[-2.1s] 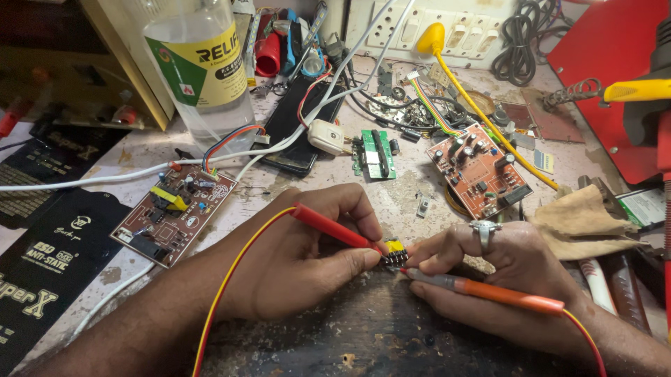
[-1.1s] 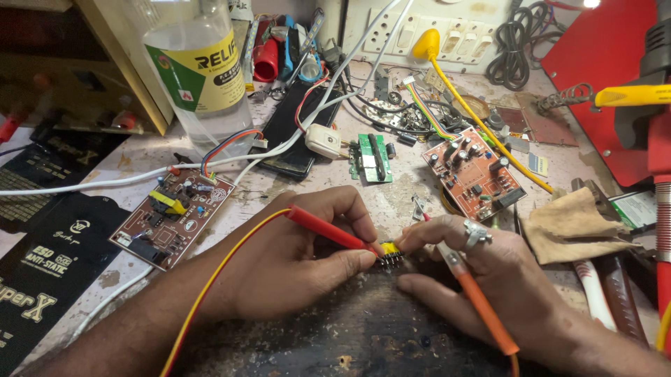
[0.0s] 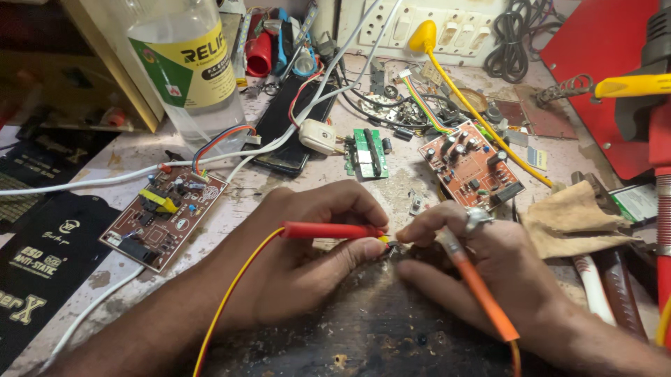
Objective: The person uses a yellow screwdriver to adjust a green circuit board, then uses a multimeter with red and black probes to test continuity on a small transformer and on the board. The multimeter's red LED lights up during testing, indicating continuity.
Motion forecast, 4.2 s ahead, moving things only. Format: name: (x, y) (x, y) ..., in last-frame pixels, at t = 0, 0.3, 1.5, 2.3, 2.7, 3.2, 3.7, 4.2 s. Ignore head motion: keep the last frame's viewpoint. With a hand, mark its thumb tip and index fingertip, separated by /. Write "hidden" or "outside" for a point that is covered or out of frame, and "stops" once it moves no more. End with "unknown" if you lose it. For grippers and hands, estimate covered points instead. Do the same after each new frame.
orange test probe with LED: (474, 279) (482, 277) (508, 260) (513, 250) (511, 251) (512, 245) (511, 253) (508, 253)
small yellow transformer: (387, 243) (402, 233) (397, 240) (398, 240) (398, 239) (395, 240) stops
left hand: (375, 254)/(378, 232) (376, 247)/(373, 230) (368, 264)/(370, 244) (368, 263)/(372, 246) (367, 262)/(371, 245) (375, 255)/(376, 240) (381, 259)/(381, 247) (370, 257)/(374, 247)
right hand: (402, 269)/(410, 240) (415, 253)/(426, 223) (439, 272)/(426, 253) (444, 261)/(439, 244) (444, 262)/(434, 249) (447, 261)/(440, 248) (445, 265)/(436, 251) (442, 264)/(432, 251)

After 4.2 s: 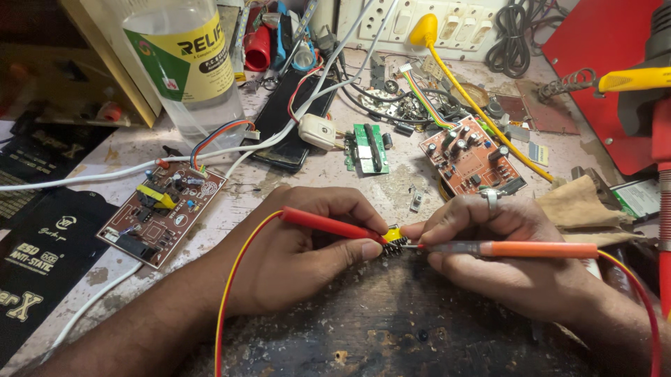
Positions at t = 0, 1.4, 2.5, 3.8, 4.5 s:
red test probe: (330, 225) (331, 228) (326, 227) (347, 236) (418, 200)
small yellow transformer: (393, 240) (393, 240) (393, 239) (399, 194) (399, 194)
left hand: (370, 254)/(374, 244) (371, 255)/(376, 244) (367, 256)/(370, 243) (369, 233)/(361, 201) (330, 196)/(298, 148)
right hand: (442, 260)/(433, 248) (439, 257)/(430, 247) (440, 252)/(435, 244) (443, 199)/(450, 185) (442, 262)/(454, 231)

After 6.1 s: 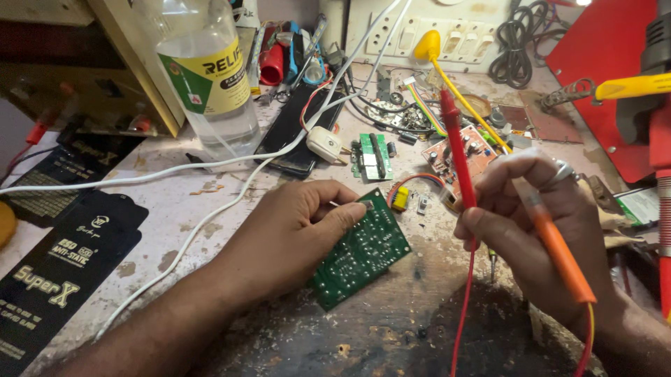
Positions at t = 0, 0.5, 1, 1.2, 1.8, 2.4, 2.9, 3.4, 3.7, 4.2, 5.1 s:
red test probe: (459, 157) (424, 197) (276, 133) (273, 191) (290, 185) (315, 222) (325, 226) (323, 230) (325, 231) (325, 226) (320, 223)
orange test probe with LED: (551, 236) (544, 279) (559, 266) (502, 265) (424, 231) (556, 288) (528, 314) (529, 317) (529, 317) (526, 311) (513, 315)
circuit board with brown top and green underside: (354, 249) (353, 246) (353, 246) (353, 246) (364, 238) (387, 279) (387, 279) (387, 279) (386, 280) (386, 279) (382, 276)
left hand: (350, 219)/(355, 227) (347, 194)/(407, 164) (311, 143)/(329, 156) (315, 223)/(324, 209) (319, 201)/(336, 207) (349, 272)/(355, 255) (362, 269)/(363, 255) (359, 273)/(363, 259) (359, 275)/(361, 260) (360, 274)/(360, 256) (359, 267)/(358, 252)
right hand: (474, 218)/(485, 190) (455, 259)/(464, 236) (491, 236)/(463, 223) (446, 256)/(435, 225) (388, 281)/(394, 211) (483, 261)/(460, 224) (451, 294)/(460, 283) (456, 297)/(474, 290) (455, 296)/(480, 292) (450, 292)/(464, 289) (450, 297)/(460, 286)

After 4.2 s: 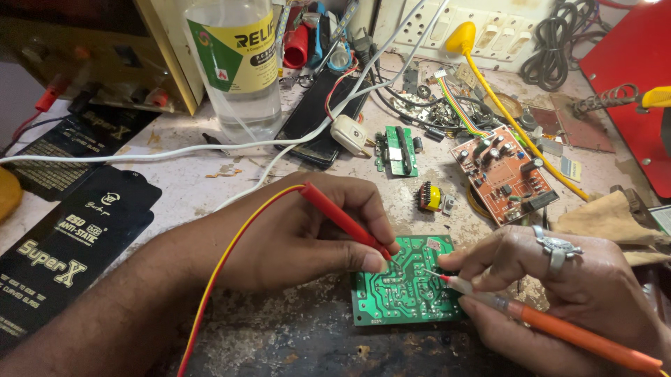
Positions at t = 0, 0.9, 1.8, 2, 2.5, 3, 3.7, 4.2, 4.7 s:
red test probe: (344, 220) (339, 217) (359, 213) (370, 215) (369, 214) (371, 217) (371, 218) (373, 221) (372, 225)
orange test probe with LED: (548, 324) (532, 326) (541, 331) (540, 333) (540, 336) (545, 337) (546, 343) stops
left hand: (379, 273)/(377, 254) (379, 266)/(376, 250) (399, 265)/(394, 247) (408, 266)/(398, 253) (406, 268)/(395, 255) (406, 277)/(399, 260) (405, 279)/(396, 262) (406, 282)/(394, 261) (405, 287)/(392, 267)
right hand: (466, 297)/(482, 295) (465, 302)/(477, 292) (468, 305)/(468, 285) (468, 312)/(479, 302) (478, 326)/(467, 290) (480, 314)/(471, 295) (477, 324)/(460, 289) (479, 324)/(479, 309) (478, 327)/(468, 301)

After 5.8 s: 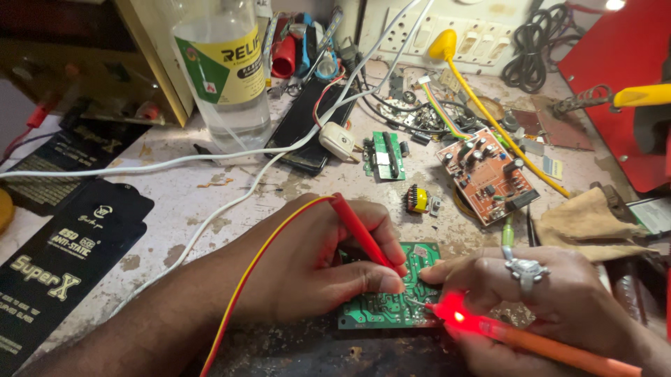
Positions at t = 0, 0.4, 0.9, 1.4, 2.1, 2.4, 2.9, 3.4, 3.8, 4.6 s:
red test probe: (363, 236) (351, 213) (327, 197) (339, 206) (335, 205) (333, 196) (337, 202) (336, 202) (337, 205) (339, 199)
orange test probe with LED: (532, 342) (498, 320) (495, 332) (486, 317) (486, 317) (489, 312) stops
circuit board with brown top and green underside: (391, 286) (387, 252) stops
left hand: (389, 292)/(380, 275) (385, 258)/(377, 247) (365, 244)/(357, 233) (371, 254)/(364, 240) (372, 254)/(365, 240) (369, 236)/(368, 224) (371, 245)/(368, 231) (368, 246)/(364, 234) (372, 247)/(367, 236) (374, 238)/(367, 227)
right hand: (488, 303)/(468, 296) (472, 255)/(447, 269) (435, 307)/(449, 295) (430, 302)/(436, 278) (435, 307)/(423, 262) (430, 302)/(448, 285) (429, 292)/(437, 253) (433, 291)/(428, 265) (426, 291)/(428, 269) (427, 299)/(437, 280)

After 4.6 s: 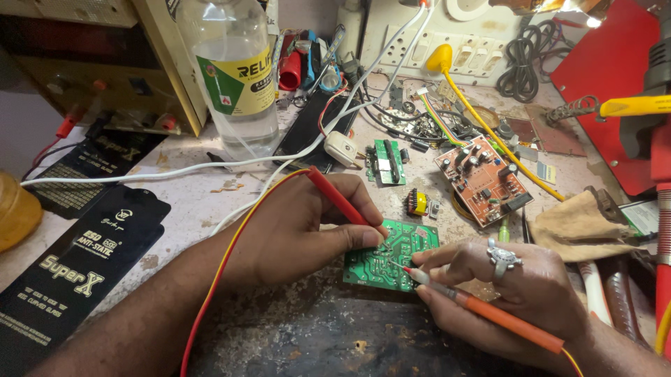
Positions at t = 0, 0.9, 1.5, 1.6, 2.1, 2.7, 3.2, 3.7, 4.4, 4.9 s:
red test probe: (342, 203) (339, 197) (344, 205) (344, 206) (343, 209) (343, 205) (342, 202) (346, 213) (347, 219) (350, 223)
orange test probe with LED: (483, 309) (482, 306) (478, 315) (479, 316) (472, 318) (523, 317) (490, 281) (526, 262) (537, 272) (518, 283)
circuit board with brown top and green underside: (390, 256) (391, 256) (392, 256) (392, 257) (391, 257) (399, 258) (401, 261) (412, 258) (413, 256) (405, 254)
left hand: (376, 240)/(369, 230) (375, 235)/(366, 224) (377, 239)/(370, 224) (376, 240)/(369, 226) (376, 242)/(369, 229) (378, 239)/(376, 225) (379, 236)/(381, 221) (376, 252)/(364, 239) (389, 249)/(378, 235) (388, 249)/(384, 226)
right hand: (428, 299)/(437, 280) (426, 291)/(430, 263) (425, 292)/(439, 275) (423, 294)/(438, 276) (421, 292)/(442, 291) (451, 272)/(456, 246) (432, 311)/(432, 237) (470, 254)/(464, 218) (471, 264)/(475, 246) (459, 270)/(463, 252)

